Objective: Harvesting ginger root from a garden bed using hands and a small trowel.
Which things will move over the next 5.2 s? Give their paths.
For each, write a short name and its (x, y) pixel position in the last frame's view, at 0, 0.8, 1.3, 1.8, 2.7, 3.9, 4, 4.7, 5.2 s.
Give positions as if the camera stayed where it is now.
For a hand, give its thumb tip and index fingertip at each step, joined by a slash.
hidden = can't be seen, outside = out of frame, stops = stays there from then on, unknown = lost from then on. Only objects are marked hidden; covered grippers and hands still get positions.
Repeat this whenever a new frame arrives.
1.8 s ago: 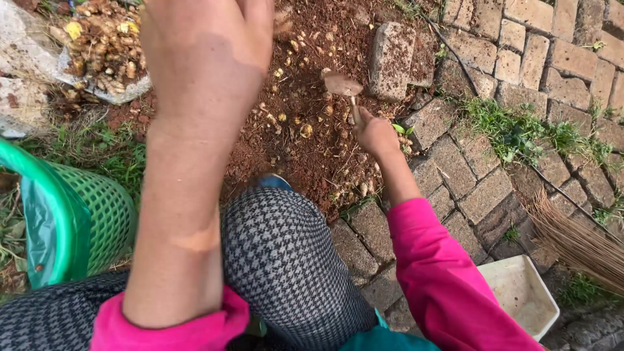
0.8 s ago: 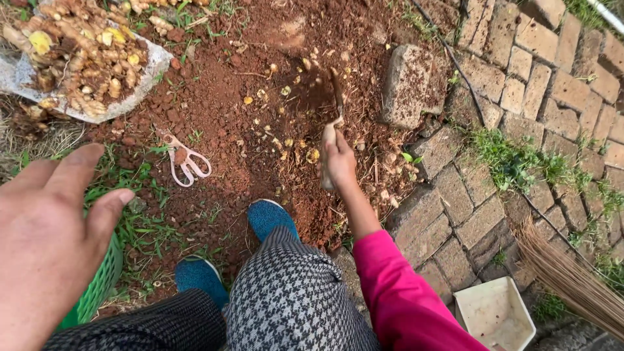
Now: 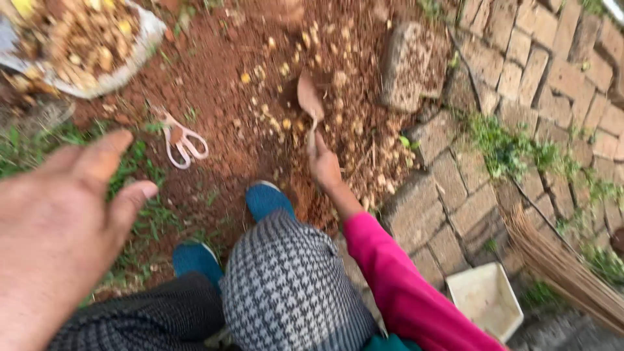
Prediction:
small trowel with wooden handle: (316, 117) (306, 86) (305, 145) stops
small yellow ginger piece: hidden hidden hidden hidden hidden (273, 107) (283, 84) (285, 56) (285, 56)
left hand: (158, 190)/(126, 141) (146, 196)/(110, 149) (143, 208)/(106, 153) (235, 89)/(237, 81) (266, 90)/(263, 66) (241, 149)/(237, 139) (234, 157)/(237, 146) (256, 135)/(258, 126) (238, 149)/(243, 146)
right hand: (313, 150)/(319, 134) (303, 117)/(306, 97) (312, 131)/(318, 128) (280, 61)/(281, 45) (285, 60)/(293, 41) (282, 126)/(271, 112) (285, 97)/(278, 85) (279, 88)/(276, 67) (277, 89)/(278, 99)

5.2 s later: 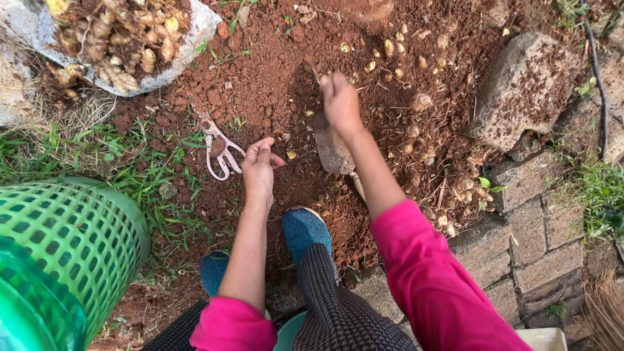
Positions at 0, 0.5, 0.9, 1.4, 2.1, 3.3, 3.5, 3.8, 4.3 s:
small trowel with wooden handle: (342, 164) (342, 164) (342, 164) (342, 164) (328, 113) (320, 175) (359, 162) (384, 141) (412, 113)
small pale ginger piece: hidden (294, 152) (291, 79) (355, 45) stops
left hand: (265, 145)/(272, 140) (276, 154)/(276, 143) (281, 146)/(280, 132) (301, 144)/(300, 132) (306, 112)/(304, 93) (277, 144)/(278, 119) (293, 137)/(293, 118) (321, 150)/(324, 136) (330, 135)/(337, 122)
right hand: (325, 78)/(324, 92) (294, 141)/(301, 142) (300, 69)/(294, 66) (348, 181)/(368, 156) (340, 136)/(345, 122) (330, 194)/(330, 176) (359, 189)/(361, 170) (369, 166)/(369, 162) (394, 134)/(392, 136)

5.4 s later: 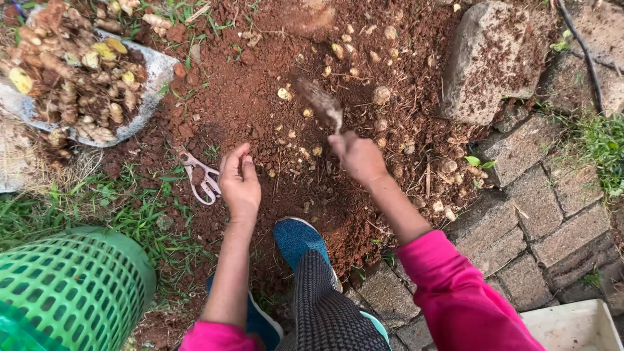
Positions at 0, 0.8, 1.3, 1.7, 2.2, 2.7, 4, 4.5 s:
small trowel with wooden handle: (335, 119) (380, 91) (336, 122) (362, 97) (355, 117) (344, 120) (382, 140) (327, 153)
left hand: (249, 157)/(249, 145) (188, 169)/(188, 158) (210, 155)/(206, 143) (282, 131)/(276, 112) (302, 115)/(306, 105) outside (253, 202)/(249, 186) (246, 203)/(244, 194)
right hand: (331, 137)/(342, 150) (363, 122)/(361, 144) (343, 127)/(342, 145) (357, 114)/(360, 139) (348, 132)/(344, 149) (338, 136)/(333, 146) (357, 171)/(361, 179) (337, 179)/(343, 176)

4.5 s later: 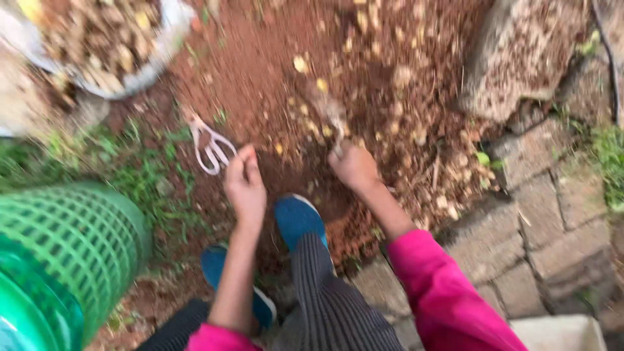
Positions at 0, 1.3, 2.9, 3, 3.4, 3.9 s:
small trowel with wooden handle: (336, 122) (366, 144) (371, 131) (371, 131) (363, 129) (319, 137)
left hand: (251, 158)/(250, 149) (325, 146)/(316, 123) unknown
right hand: (343, 150)/(349, 148) (346, 167)/(354, 166) (334, 161)/(338, 149) (342, 171)/(359, 149) (354, 184)/(366, 174) (335, 185)/(347, 174)

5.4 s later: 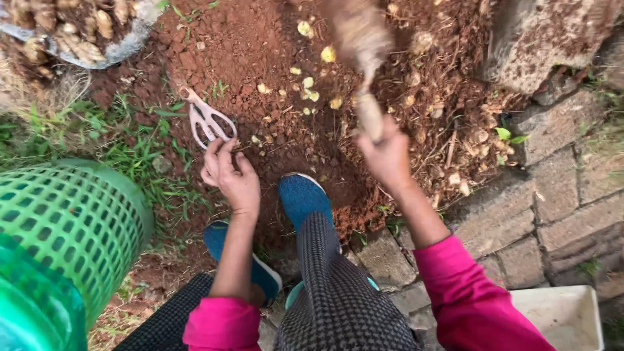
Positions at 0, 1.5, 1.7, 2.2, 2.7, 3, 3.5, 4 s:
small trowel with wooden handle: (369, 66) (399, 72) (341, 119) (345, 92) (474, 65) (420, 85) (450, 76) (342, 115)
left hand: (241, 158)/(235, 142) (227, 166)/(218, 150) (224, 157)/(214, 141) (228, 157)/(214, 141) (231, 162)/(220, 143) (227, 157)/(217, 139) (229, 161)/(222, 144) (234, 156)/(222, 138)
right hand: (357, 131)/(369, 123) (361, 141)/(367, 123) (348, 177)/(359, 158) (356, 156)/(363, 140) (414, 122)/(425, 113) (396, 154)/(400, 138) (392, 134)/(395, 128) (357, 168)/(360, 147)

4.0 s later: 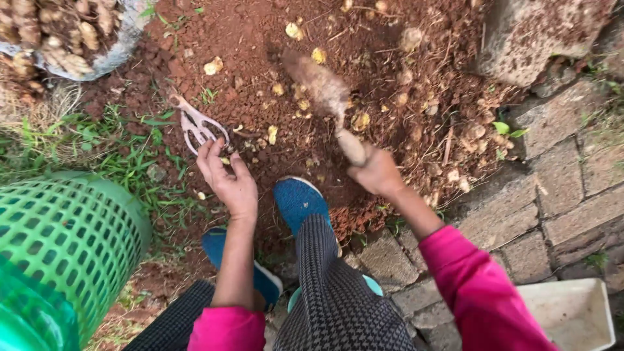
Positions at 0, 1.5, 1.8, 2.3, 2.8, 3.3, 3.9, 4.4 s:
small trowel with wooden handle: (336, 109) (367, 111) (365, 89) (423, 86) stops
left hand: (228, 153)/(215, 135) (234, 153)/(222, 134) (237, 158)/(223, 138) (206, 216)/(191, 205) (225, 202)/(220, 200) (237, 170)/(239, 164) (256, 173)/(253, 163) (248, 163)/(261, 156)
right hand: (353, 163)/(356, 142) (367, 176)/(373, 158) (373, 156)/(378, 140) (347, 133)/(340, 124) (320, 163)/(320, 163) (312, 167)/(320, 164) (268, 150)/(273, 137) (257, 197)/(255, 183)

